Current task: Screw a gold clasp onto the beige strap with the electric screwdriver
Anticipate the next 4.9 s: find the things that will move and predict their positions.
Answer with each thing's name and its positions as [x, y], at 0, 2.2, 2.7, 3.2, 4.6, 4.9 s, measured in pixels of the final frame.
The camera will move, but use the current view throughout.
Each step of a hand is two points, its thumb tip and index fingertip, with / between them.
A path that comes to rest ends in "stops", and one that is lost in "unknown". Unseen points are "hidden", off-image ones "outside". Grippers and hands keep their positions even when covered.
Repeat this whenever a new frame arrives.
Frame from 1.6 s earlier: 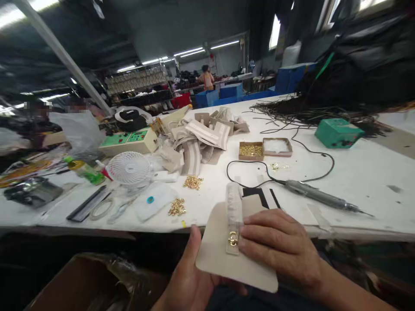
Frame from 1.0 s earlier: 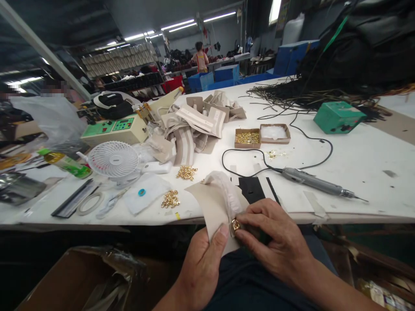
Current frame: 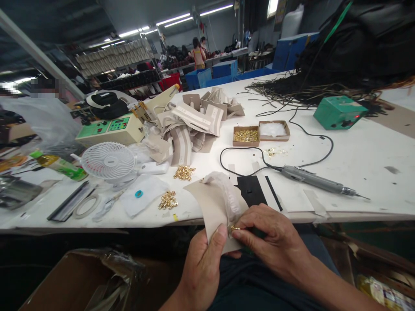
beige striped strap panel: [198, 118] [198, 118] [189, 116] [204, 141] [202, 241] [198, 243]
left hand: [226, 225]/[239, 235] [217, 195]/[219, 206] unknown
right hand: [236, 232]/[237, 239] [248, 159]/[246, 156] [182, 127]/[185, 125] [190, 100]/[191, 107] [202, 236]/[191, 217] [200, 230]/[189, 216]

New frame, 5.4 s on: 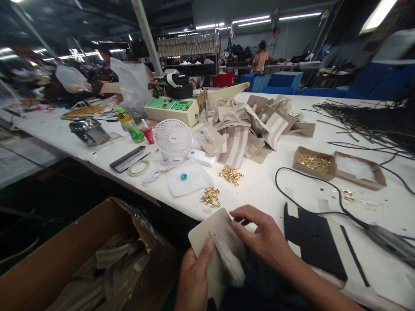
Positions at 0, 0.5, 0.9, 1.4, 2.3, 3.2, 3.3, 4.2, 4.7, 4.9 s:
beige striped strap panel: [219, 255] [228, 275] [251, 278] [293, 252] [288, 228] [287, 227] [287, 227] [289, 225] stops
gold clasp: hidden [223, 205] [251, 210] [316, 226] [315, 230] [313, 225] stops
left hand: [213, 238]/[215, 232] [223, 258]/[228, 254] [239, 260]/[239, 253] [269, 217]/[265, 214] [270, 213]/[268, 213] stops
right hand: [232, 226]/[228, 221] [226, 208]/[223, 208] [256, 212]/[254, 211] [330, 228]/[329, 231] [325, 229]/[318, 228] [320, 225]/[315, 224] [319, 227]/[316, 226] [321, 223]/[319, 226] [322, 228]/[315, 228] [323, 227]/[315, 228]

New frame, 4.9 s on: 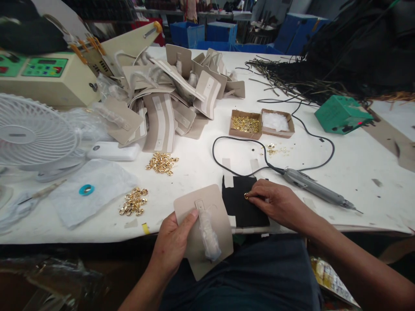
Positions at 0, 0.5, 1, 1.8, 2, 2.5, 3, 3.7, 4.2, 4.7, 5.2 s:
beige striped strap panel: [204, 230] [205, 230] [207, 239] [281, 294] outside [283, 293] [264, 243] [269, 241] [221, 269] [222, 232] [275, 246]
left hand: [199, 210]/[200, 204] [198, 209]/[201, 205] [201, 214]/[201, 208] outside/[268, 257] unknown
right hand: [251, 198]/[246, 200] [251, 198]/[247, 199] [259, 201]/[249, 197] outside/[264, 257] outside/[292, 279] [285, 263]/[283, 266] [257, 211]/[257, 221] [266, 205]/[257, 211] [259, 249]/[255, 253] [259, 202]/[263, 211] [284, 237]/[276, 232]

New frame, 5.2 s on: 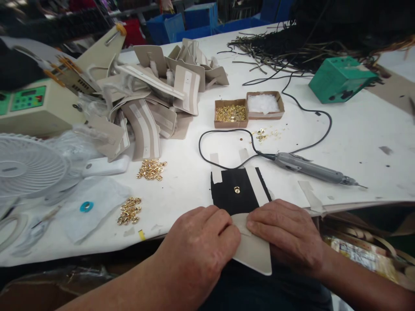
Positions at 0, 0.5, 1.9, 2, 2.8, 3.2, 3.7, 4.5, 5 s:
beige striped strap panel: [250, 244] [252, 260] [206, 231] [202, 230] [209, 214] [215, 212] [212, 211] [208, 208] [210, 208]
left hand: [228, 236]/[235, 244] [240, 255]/[241, 251] [231, 207]/[230, 207] [230, 212]/[229, 212] [232, 188]/[233, 187] [232, 186]/[229, 185] [232, 183]/[228, 183] stops
right hand: [260, 233]/[251, 230] [263, 247]/[255, 244] [245, 203]/[255, 213] [244, 208]/[257, 218] [242, 184]/[250, 191] [243, 183]/[250, 190] [242, 182]/[255, 186] stops

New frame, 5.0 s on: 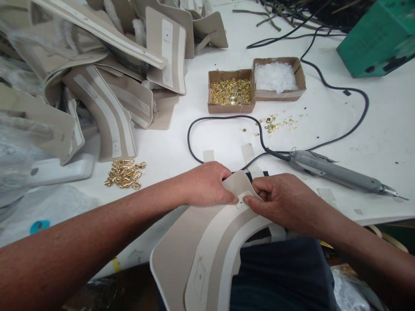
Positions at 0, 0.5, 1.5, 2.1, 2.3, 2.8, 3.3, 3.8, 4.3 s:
beige striped strap panel: [204, 242] [205, 242] [219, 237] [196, 235] [199, 232] [204, 234] [206, 234] [206, 241] [208, 242]
small gold screw cap: hidden hidden hidden hidden hidden hidden hidden [290, 128] [254, 206]
right hand: [249, 197]/[271, 204] [248, 197]/[269, 205] [254, 204]/[261, 208] [248, 202]/[256, 202] [249, 205]/[259, 203] [299, 134]/[297, 131] [293, 134]/[291, 134] [295, 129]/[295, 134] [261, 202]/[262, 202]

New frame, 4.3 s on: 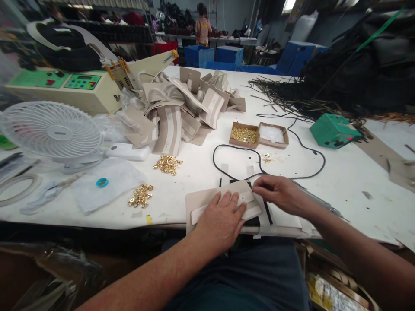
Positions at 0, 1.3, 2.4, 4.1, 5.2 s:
small gold screw cap: [252, 189] [243, 198] [243, 198] hidden hidden
grey electric screwdriver: [322, 205] [322, 205] [287, 164] [267, 166] [320, 164]
left hand: [246, 221]/[246, 205] [245, 221]/[246, 205] [245, 219]/[246, 204] [246, 219]/[247, 205] [245, 202]/[240, 206]
right hand: [256, 185]/[257, 190] [250, 188]/[250, 191] [254, 169]/[262, 172] [242, 176]/[249, 182] [307, 148]/[292, 160]

